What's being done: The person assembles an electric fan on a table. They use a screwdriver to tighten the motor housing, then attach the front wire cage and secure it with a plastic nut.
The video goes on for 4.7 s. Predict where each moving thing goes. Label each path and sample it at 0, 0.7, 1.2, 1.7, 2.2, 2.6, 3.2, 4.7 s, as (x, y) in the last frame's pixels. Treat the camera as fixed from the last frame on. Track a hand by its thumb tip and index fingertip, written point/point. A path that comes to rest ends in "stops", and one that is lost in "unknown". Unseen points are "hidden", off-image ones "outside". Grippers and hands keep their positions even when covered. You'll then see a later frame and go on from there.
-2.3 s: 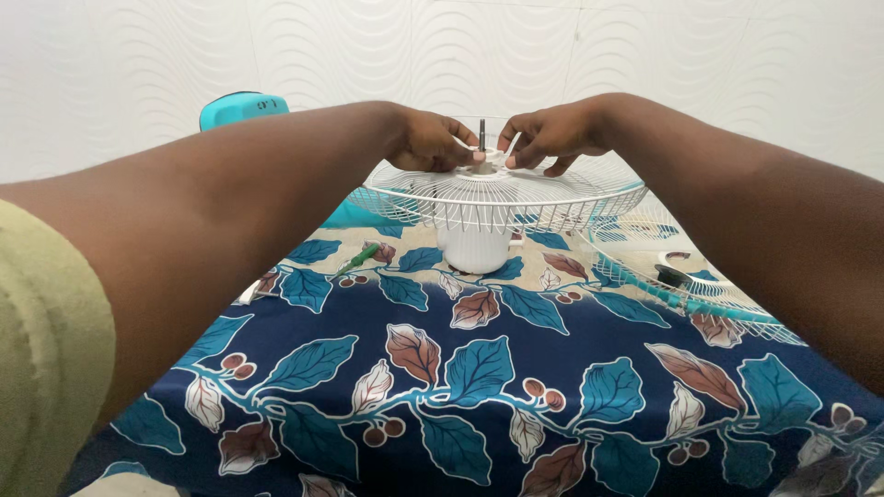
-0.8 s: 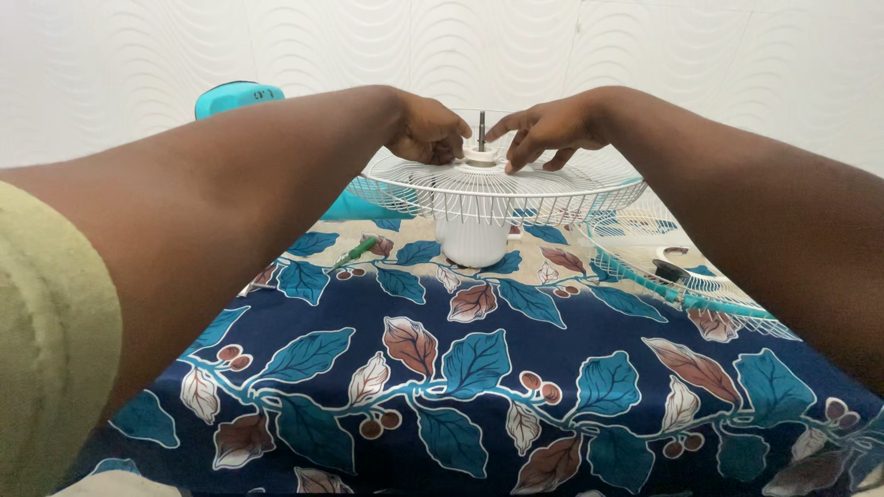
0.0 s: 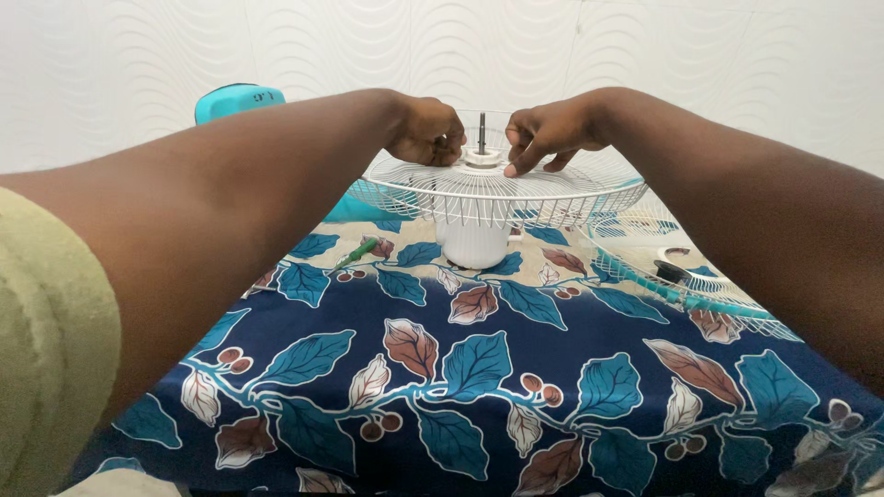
left hand: (467, 138)/(464, 142) (479, 157)/(462, 156) (474, 148)/(469, 148) (474, 156)/(474, 156) (488, 158)/(481, 159) (483, 157)/(472, 154) (485, 164)/(471, 162) (483, 161)/(474, 163)

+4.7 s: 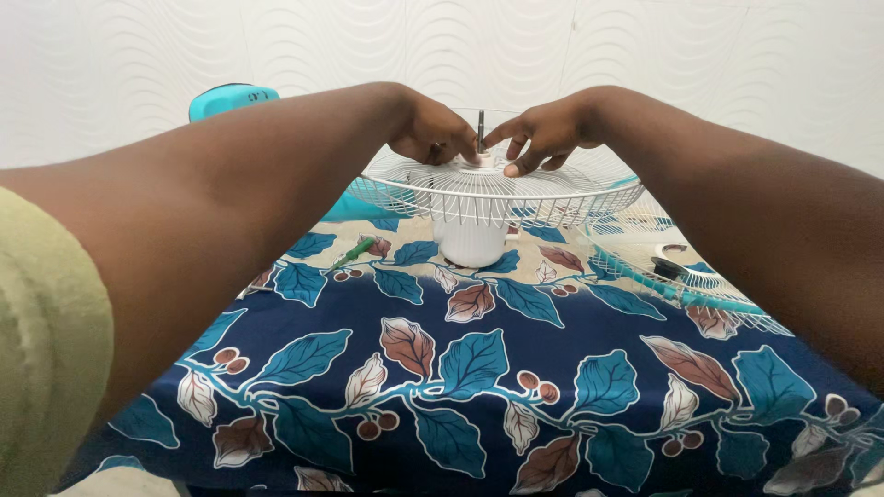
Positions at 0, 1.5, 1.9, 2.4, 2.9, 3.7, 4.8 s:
left hand: (479, 159)/(471, 161) (493, 164)/(454, 163) (470, 161)/(466, 159) (472, 169)/(467, 165) (494, 164)/(457, 164) (465, 160)/(471, 150) (459, 156)/(456, 153)
right hand: (508, 178)/(491, 142) (507, 176)/(491, 145) (506, 179)/(502, 161) (506, 178)/(487, 145) (505, 177)/(489, 144) (504, 177)/(493, 150) (514, 178)/(494, 153)

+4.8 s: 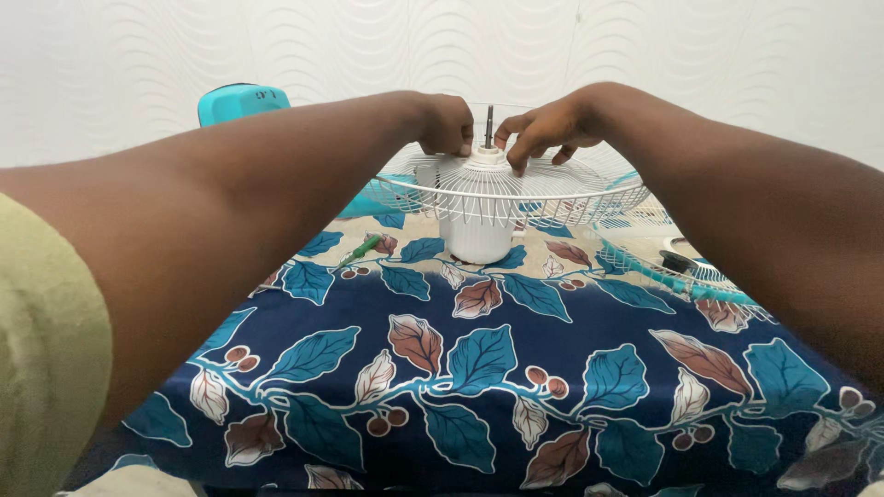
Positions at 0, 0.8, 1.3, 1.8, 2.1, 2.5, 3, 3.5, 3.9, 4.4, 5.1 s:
left hand: (461, 154)/(459, 150) (491, 165)/(450, 148) (477, 164)/(473, 148) (460, 157)/(475, 143) (470, 161)/(466, 151) (463, 157)/(464, 152) (464, 152)/(462, 146) (491, 164)/(461, 141) (497, 165)/(464, 153) (490, 164)/(460, 151) (474, 163)/(479, 150)

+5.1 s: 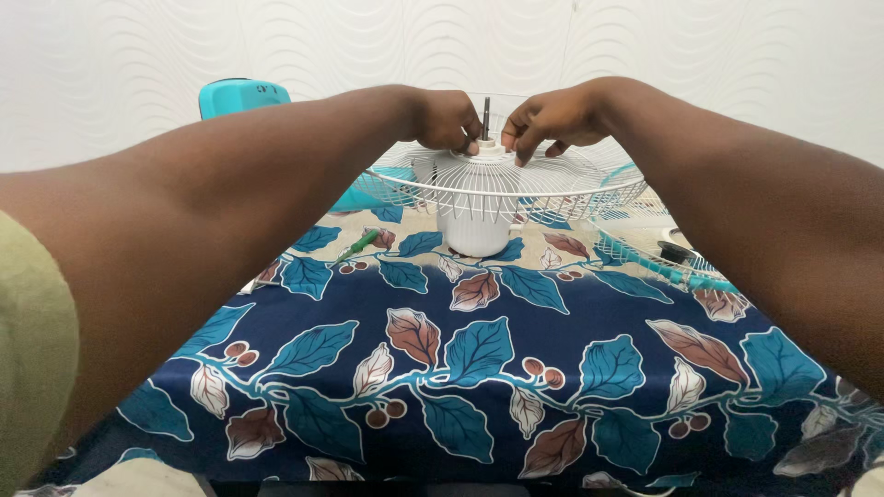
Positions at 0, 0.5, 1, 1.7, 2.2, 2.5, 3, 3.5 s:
left hand: (473, 156)/(478, 143) (456, 140)/(475, 138) (461, 143)/(466, 141) (452, 149)/(458, 147) (474, 152)/(474, 131) (462, 150)/(479, 133) (457, 148)/(467, 143) (456, 152)/(464, 149)
right hand: (519, 162)/(511, 150) (505, 164)/(500, 157) (499, 163)/(492, 142) (499, 166)/(501, 150) (502, 164)/(506, 151) (501, 163)/(496, 142) (501, 168)/(490, 142) (507, 168)/(501, 147)

